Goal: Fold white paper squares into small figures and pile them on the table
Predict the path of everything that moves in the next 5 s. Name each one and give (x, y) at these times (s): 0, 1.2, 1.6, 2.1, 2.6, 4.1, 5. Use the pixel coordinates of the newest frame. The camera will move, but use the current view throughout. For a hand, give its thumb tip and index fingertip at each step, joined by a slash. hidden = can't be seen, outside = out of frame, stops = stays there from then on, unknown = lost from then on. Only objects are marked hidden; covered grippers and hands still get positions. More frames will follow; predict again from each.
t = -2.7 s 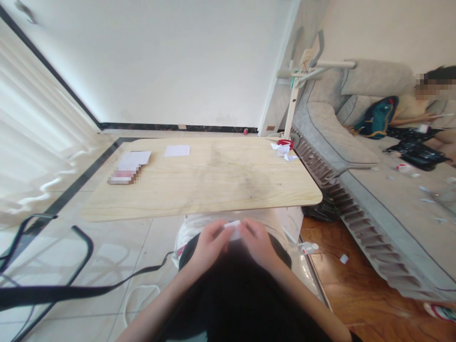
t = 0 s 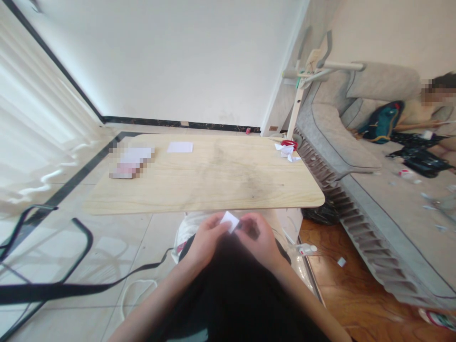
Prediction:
small folded white paper: (229, 222) (236, 231) (240, 227) (238, 225) (238, 223) (238, 225) (237, 226)
left hand: (233, 224)/(234, 222) (236, 232)/(238, 233) (234, 233)/(241, 229) (232, 230)/(237, 227) (234, 228)/(240, 224) (238, 226)/(243, 232) (237, 224)/(238, 237)
right hand: (240, 231)/(241, 222) (244, 227)/(242, 235) (246, 226)/(244, 233) (240, 229)/(239, 237) (242, 227)/(242, 231) (240, 225)/(238, 224) (240, 227)/(244, 239)

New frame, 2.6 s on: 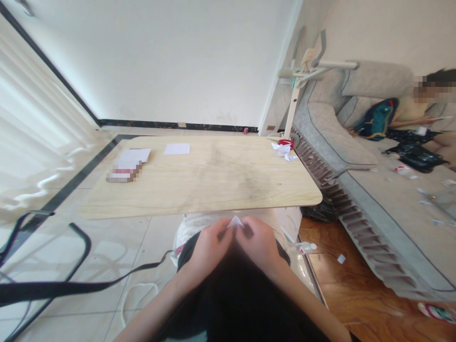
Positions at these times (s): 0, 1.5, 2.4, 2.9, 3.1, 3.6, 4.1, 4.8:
left hand: (232, 229)/(237, 224) (235, 227)/(241, 232) (234, 225)/(236, 237) (235, 225)/(233, 242) (235, 225)/(232, 242) (235, 227)/(231, 246) (231, 228)/(229, 244) (236, 228)/(235, 244)
right hand: (240, 227)/(240, 231) (237, 225)/(236, 224) (238, 227)/(242, 239) (240, 226)/(241, 242) (239, 226)/(240, 242) (237, 227)/(240, 245) (240, 226)/(241, 243) (241, 224)/(242, 240)

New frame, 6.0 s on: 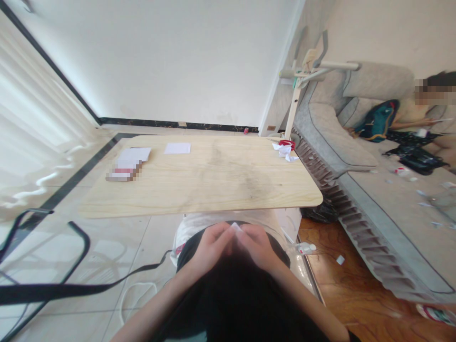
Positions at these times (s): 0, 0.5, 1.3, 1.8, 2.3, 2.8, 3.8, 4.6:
left hand: (236, 228)/(232, 248) (238, 233)/(232, 256) (234, 232)/(226, 253) (232, 230)/(225, 251) (228, 229)/(222, 249) (232, 228)/(229, 246) (236, 229)/(232, 250) (234, 228)/(228, 248)

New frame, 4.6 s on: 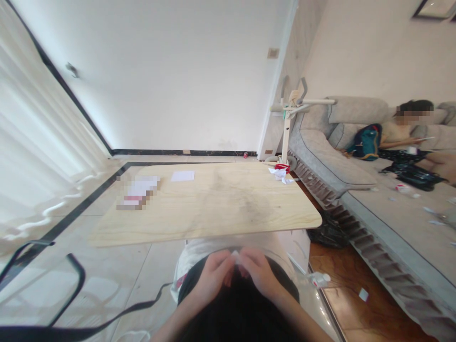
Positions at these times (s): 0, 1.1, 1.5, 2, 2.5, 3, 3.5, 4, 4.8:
small folded white paper: (235, 256) (235, 250) (234, 251) (235, 240) (234, 232) (234, 236) (234, 238) (236, 240) (238, 238)
left hand: (236, 253)/(231, 275) (230, 251)/(225, 273) (230, 252)/(226, 272) (229, 240)/(225, 258) (231, 233)/(225, 255) (234, 236)/(231, 262) (232, 237)/(231, 259) (232, 234)/(232, 256) (233, 239)/(228, 260)
right hand: (238, 255)/(244, 272) (239, 253)/(244, 271) (237, 251)/(241, 268) (240, 241)/(242, 257) (237, 230)/(241, 249) (237, 236)/(241, 256) (237, 239)/(244, 260) (237, 240)/(243, 263) (243, 238)/(248, 258)

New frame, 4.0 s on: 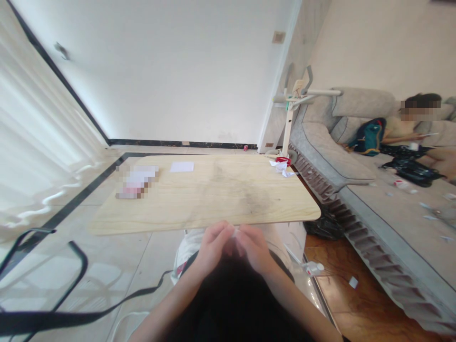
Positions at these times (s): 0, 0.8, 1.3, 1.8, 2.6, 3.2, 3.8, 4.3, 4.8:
left hand: (232, 225)/(231, 246) (233, 230)/(227, 250) (232, 226)/(232, 219) (236, 231)/(235, 221) (232, 234)/(240, 224) (234, 239)/(242, 228) (238, 238)/(239, 227) stops
right hand: (236, 231)/(242, 253) (243, 229)/(247, 249) (247, 223)/(247, 244) (242, 227)/(245, 247) (243, 229)/(247, 246) (240, 234)/(249, 248) (239, 234)/(240, 223) (237, 233)/(238, 229) (237, 232)/(237, 228)

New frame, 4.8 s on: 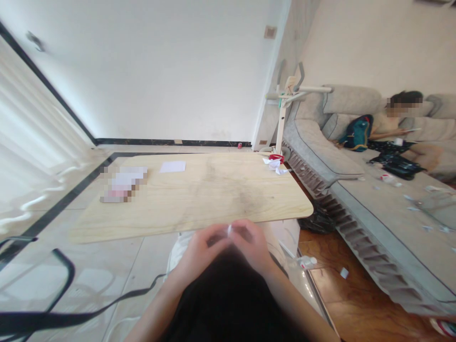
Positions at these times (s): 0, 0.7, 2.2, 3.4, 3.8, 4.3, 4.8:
left hand: (231, 239)/(234, 230) (228, 237)/(232, 226) (222, 235)/(228, 228) (226, 232)/(227, 234) (229, 237)/(234, 243) (224, 236)/(229, 247) (225, 235)/(224, 246)
right hand: (230, 233)/(230, 229) (231, 232)/(229, 227) (230, 235)/(227, 229) (233, 233)/(227, 230) (234, 234)/(227, 226) (229, 234)/(225, 234) (229, 235)/(228, 238)

